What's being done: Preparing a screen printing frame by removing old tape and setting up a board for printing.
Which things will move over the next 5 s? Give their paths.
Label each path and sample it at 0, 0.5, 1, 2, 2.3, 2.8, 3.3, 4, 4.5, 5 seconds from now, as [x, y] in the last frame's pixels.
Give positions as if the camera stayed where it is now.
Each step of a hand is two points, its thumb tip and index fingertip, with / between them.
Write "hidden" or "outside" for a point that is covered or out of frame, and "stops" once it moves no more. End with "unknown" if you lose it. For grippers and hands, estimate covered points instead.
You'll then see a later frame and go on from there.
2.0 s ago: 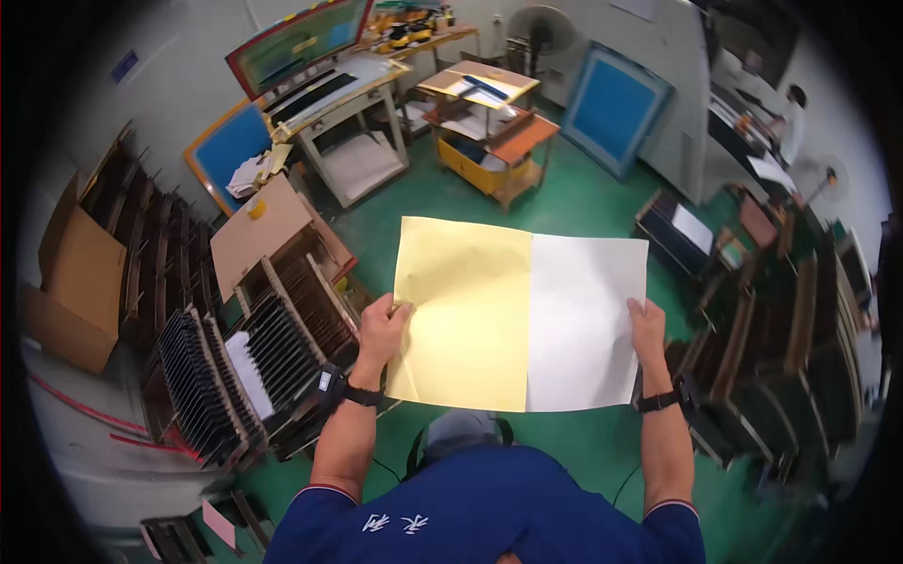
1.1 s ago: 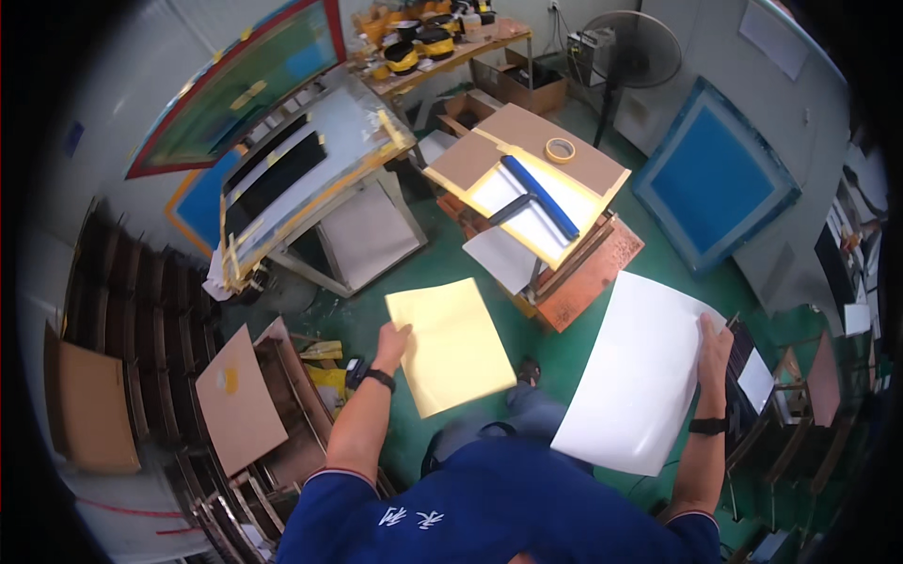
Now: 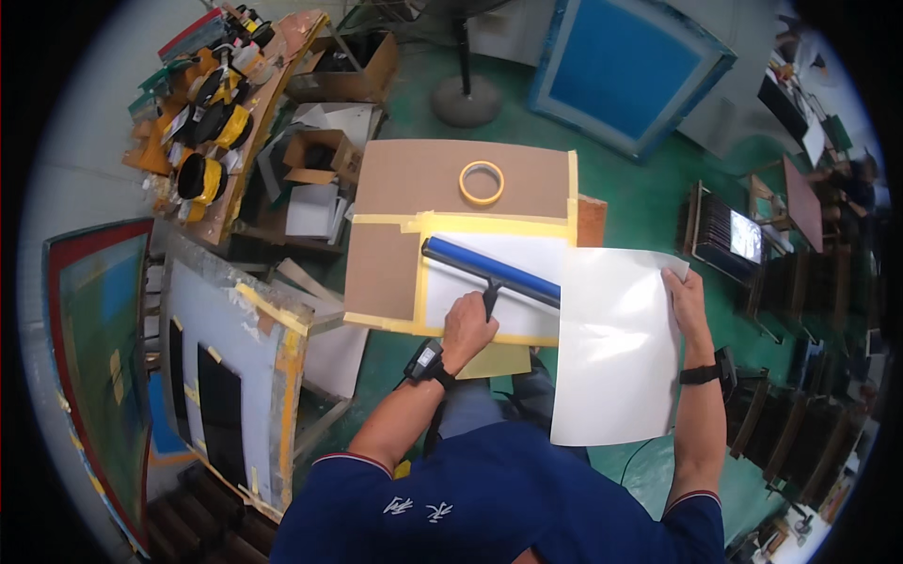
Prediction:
white adhesive sheet with yellow backing: [618, 345] [547, 285] [524, 271] [529, 286] [526, 288] [491, 281] [487, 280] [474, 352] [417, 439] [365, 508]
blue roller with black handle: [492, 272] [471, 267] [444, 287] [250, 297] stops
left hand: [491, 315]/[480, 303] [496, 317]/[482, 313] [493, 344]/[482, 330] [266, 323]/[262, 326] [280, 325]/[252, 314] [447, 285]/[450, 273] [426, 326]/[430, 313] [493, 413]/[451, 371] [442, 491]/[418, 479] [404, 538]/[401, 530]
right hand: [666, 271]/[659, 268] [583, 218]/[575, 219] [570, 212]/[564, 212] [600, 238]/[584, 231] [593, 241]/[576, 233] [561, 264]/[553, 262] [568, 267]/[548, 260] [475, 370]/[473, 363] [436, 464]/[435, 465] [405, 526]/[407, 523]

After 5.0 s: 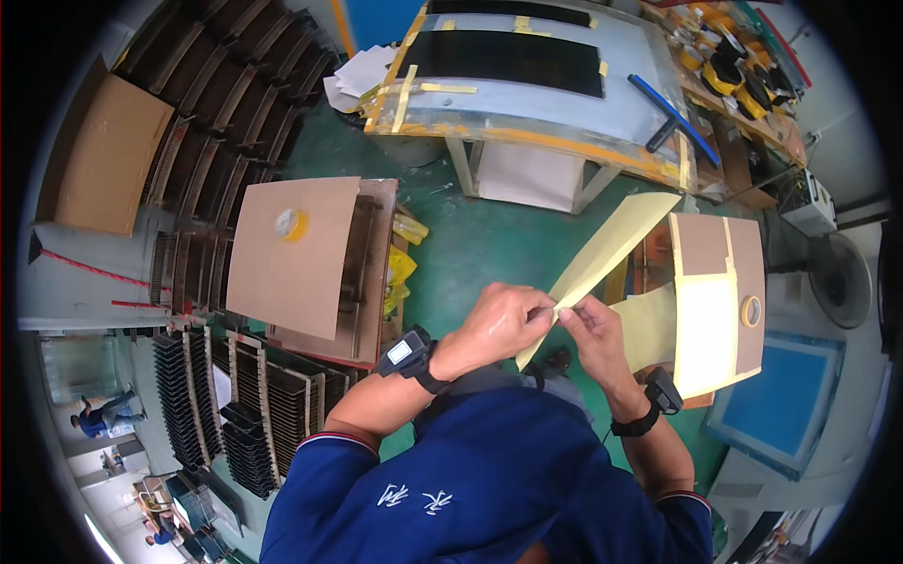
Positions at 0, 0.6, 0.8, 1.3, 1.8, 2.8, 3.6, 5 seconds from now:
white adhesive sheet with yellow backing: [595, 259] [529, 255] [526, 255] [506, 249] [496, 249] [509, 288] [506, 286] [515, 280]
left hand: [547, 313]/[551, 305] [504, 296]/[510, 299] [496, 295]/[499, 297] [484, 289]/[484, 284] [491, 291]/[485, 280] [484, 308]/[482, 299] [470, 301]/[476, 305] [470, 325]/[471, 318]
right hand: [563, 310]/[556, 310] [523, 298]/[517, 295] [512, 300]/[511, 298] [502, 293]/[502, 296] [499, 295]/[497, 293] [495, 306]/[492, 306] [489, 301]/[485, 301] [481, 325]/[476, 319]

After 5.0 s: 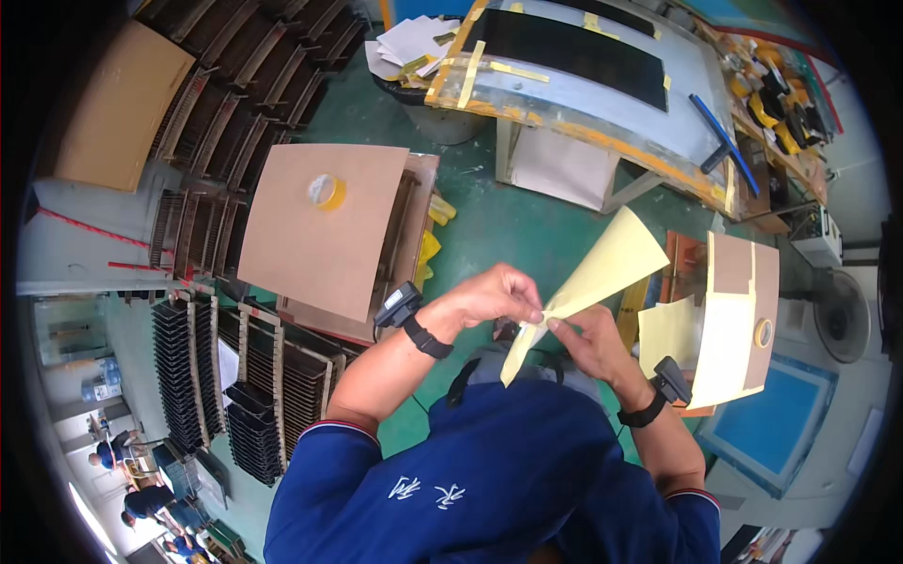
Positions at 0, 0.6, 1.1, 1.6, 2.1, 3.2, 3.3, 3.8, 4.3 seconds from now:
white adhesive sheet with yellow backing: [590, 282] [578, 290] [580, 298] [577, 288] [562, 285] [583, 161] [619, 140] [734, 162] [765, 186]
large torn yellow backing piece: hidden hidden hidden hidden hidden hidden [494, 125] [381, 31] [447, 22]
small torn yellow backing piece: hidden hidden hidden hidden hidden hidden [543, 256] [674, 165] [683, 225]
left hand: [538, 321]/[537, 314] [533, 324]/[529, 325] [535, 313]/[528, 315] [541, 306]/[535, 293] [542, 314]/[538, 307] [479, 153]/[485, 153] [448, 119]/[454, 118] [363, 57]/[364, 57] [396, 68]/[394, 69]
right hand: [554, 323]/[548, 317] [549, 334]/[541, 325] [564, 307]/[559, 305] [555, 311]/[550, 303] [537, 329]/[539, 323] [666, 189]/[654, 166] [698, 175]/[687, 149] [817, 224]/[805, 195] [816, 206]/[810, 199]

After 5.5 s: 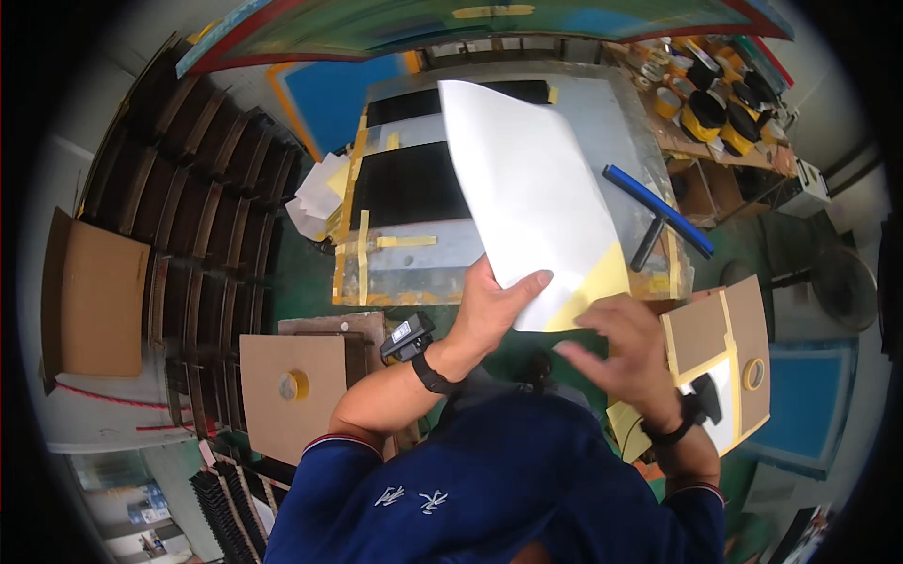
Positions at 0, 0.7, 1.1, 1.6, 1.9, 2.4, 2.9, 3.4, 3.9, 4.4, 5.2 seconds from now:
white adhesive sheet with yellow backing: [533, 211] [487, 220] [484, 253] [472, 258] [457, 255] [450, 262] [461, 279] [349, 319] [260, 337] [255, 316] [676, 379]
small torn yellow backing piece: [595, 289] [550, 229] [539, 244] [526, 251] [512, 257] [502, 272] [532, 273] [463, 116] [342, 160] [275, 195] hidden
left hand: [548, 273]/[545, 250] [465, 276]/[481, 254] [488, 297]/[492, 270] [498, 320]/[502, 291] [496, 328]/[491, 296] [496, 341]/[492, 312] [483, 339]/[481, 296] [350, 377]/[345, 332] [295, 373]/[279, 351] [293, 341]/[283, 317] [572, 428]/[597, 394]
right hand: [568, 348]/[585, 322] [509, 320]/[501, 298] [524, 318]/[520, 300] [522, 334]/[522, 314] [521, 339]/[521, 321] [522, 343]/[521, 335] [571, 280]/[563, 284] [485, 119]/[481, 127] [325, 166]/[328, 162] [297, 223]/[322, 231] [708, 432]/[711, 400]

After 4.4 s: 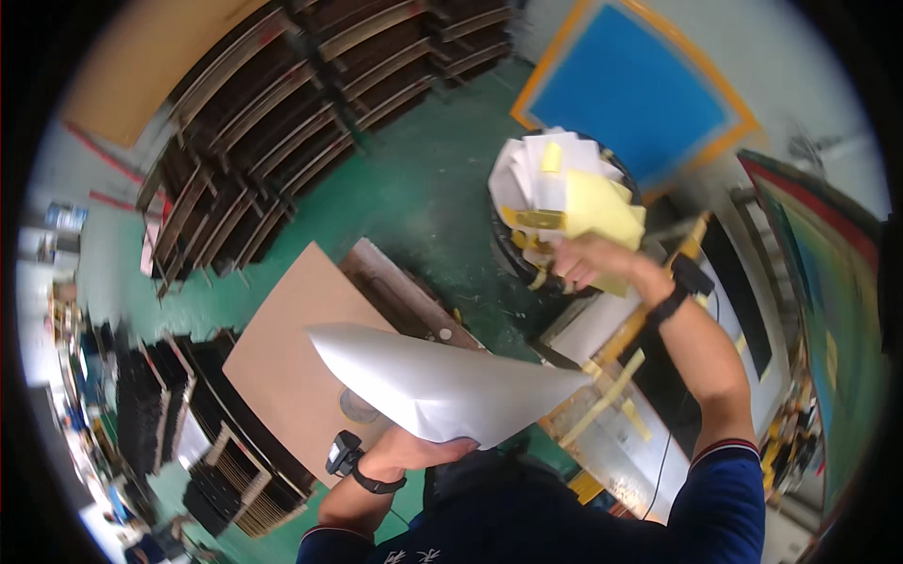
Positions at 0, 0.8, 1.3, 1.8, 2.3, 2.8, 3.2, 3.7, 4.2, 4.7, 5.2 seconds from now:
white adhesive sheet with yellow backing: [444, 384] outside outside outside outside outside outside outside outside outside outside
left hand: [471, 448]/[473, 398] outside outside outside/[630, 562] [628, 560]/[640, 551] [627, 561]/[639, 562] [625, 562]/outside [632, 559]/[634, 561] outside outside outside
right hand: [557, 241]/[555, 262] outside outside outside outside outside outside outside outside outside outside

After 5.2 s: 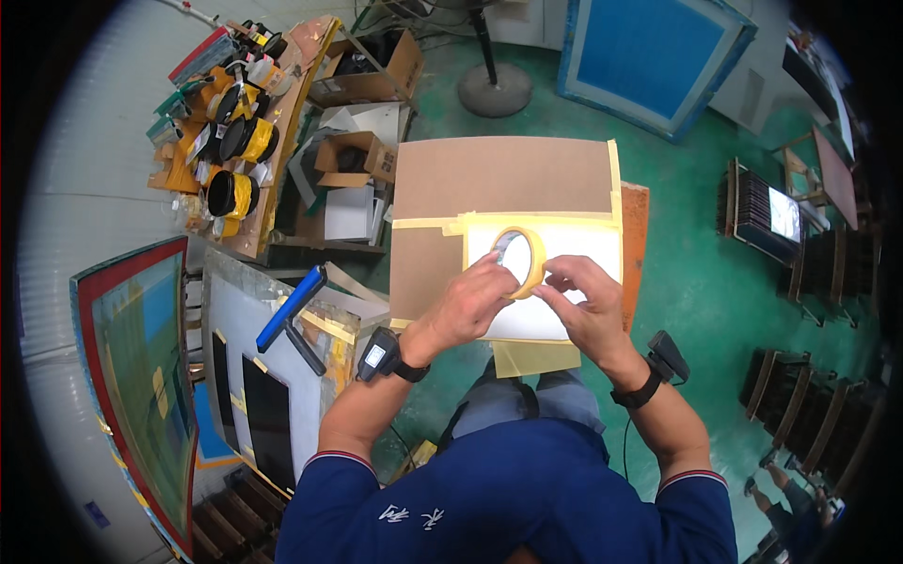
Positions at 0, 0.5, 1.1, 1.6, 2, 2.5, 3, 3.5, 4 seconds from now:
roll of yellow masking tape: [518, 262] [520, 275] [534, 275] [530, 284] [525, 278] hidden hidden hidden hidden
left hand: [509, 299]/[515, 287] [510, 308]/[519, 304] [523, 311]/[531, 302] [522, 316]/[530, 308] [528, 310]/[531, 296] [448, 234]/[438, 233] [454, 226]/[447, 228] stops
right hand: [538, 288]/[546, 266] [545, 294]/[549, 288] [556, 289]/[562, 277] [554, 290]/[561, 285] [545, 285]/[549, 275] [616, 227]/[618, 231] [614, 230]/[625, 226] [460, 272]/[471, 238] [445, 282]/[460, 235]

